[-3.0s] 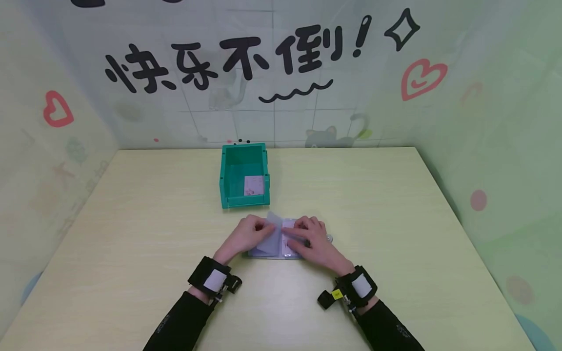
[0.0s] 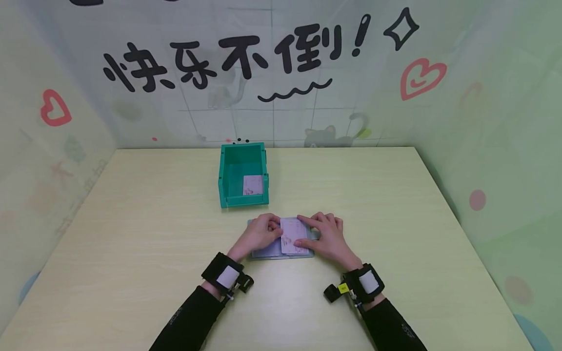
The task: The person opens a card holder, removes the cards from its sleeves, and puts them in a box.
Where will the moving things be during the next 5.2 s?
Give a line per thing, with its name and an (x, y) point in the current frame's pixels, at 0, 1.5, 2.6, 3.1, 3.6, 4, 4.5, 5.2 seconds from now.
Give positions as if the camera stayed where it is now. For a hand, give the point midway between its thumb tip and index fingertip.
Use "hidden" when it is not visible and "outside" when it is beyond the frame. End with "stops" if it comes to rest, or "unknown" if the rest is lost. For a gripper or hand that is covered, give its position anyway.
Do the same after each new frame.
pink patterned card: (292, 236) (252, 194) (253, 182) stops
left hand: (279, 225) (241, 186) (248, 189) (248, 196) (261, 195) (283, 225) stops

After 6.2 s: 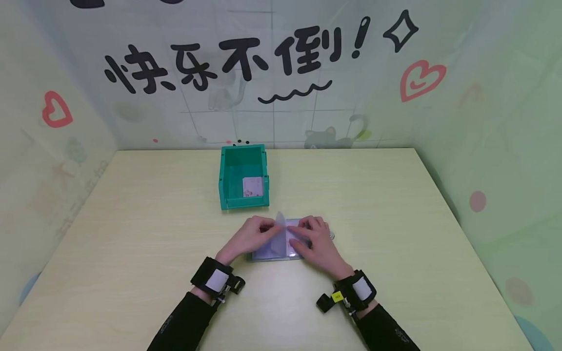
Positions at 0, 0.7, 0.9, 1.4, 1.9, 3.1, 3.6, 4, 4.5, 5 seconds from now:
pink patterned card: (295, 239) (295, 239) (295, 239) (295, 239) (292, 238) (290, 236) (284, 236) (281, 235) (273, 235) (267, 234)
left hand: (279, 227) (262, 220) (260, 220) (269, 226) (278, 227) (276, 224) (272, 222) (270, 220) (266, 224) (261, 222)

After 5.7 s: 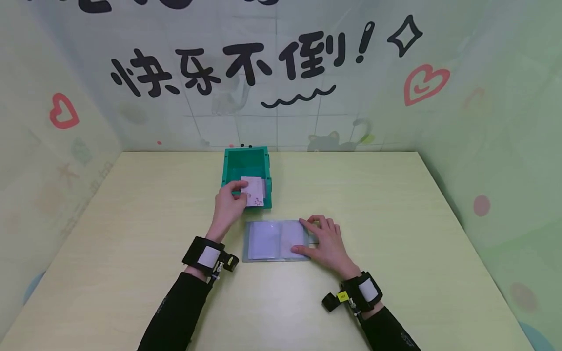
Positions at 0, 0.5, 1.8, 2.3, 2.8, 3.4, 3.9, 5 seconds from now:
left hand: (245, 188) (248, 183) (256, 197) (276, 234) (277, 235) (267, 231) (269, 230) (278, 232)
right hand: (293, 232) (293, 232) (291, 233) (290, 233) (293, 231) (281, 242) (293, 234) (291, 232)

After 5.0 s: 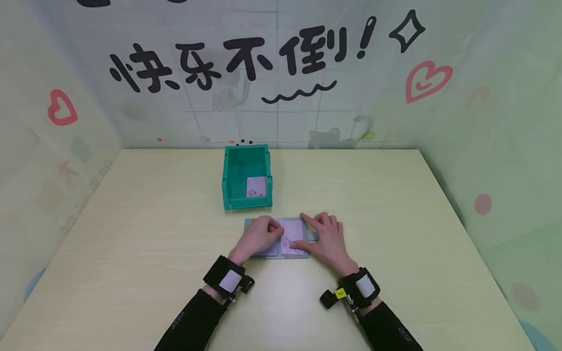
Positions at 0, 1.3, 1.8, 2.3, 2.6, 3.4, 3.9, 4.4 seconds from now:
pink patterned card: (292, 237) (286, 236) (280, 237) (270, 233) (262, 214) (252, 177) (256, 186) (257, 187)
left hand: (279, 228) (275, 226) (270, 227) (261, 224) (253, 207) (247, 175) (252, 192) (252, 194)

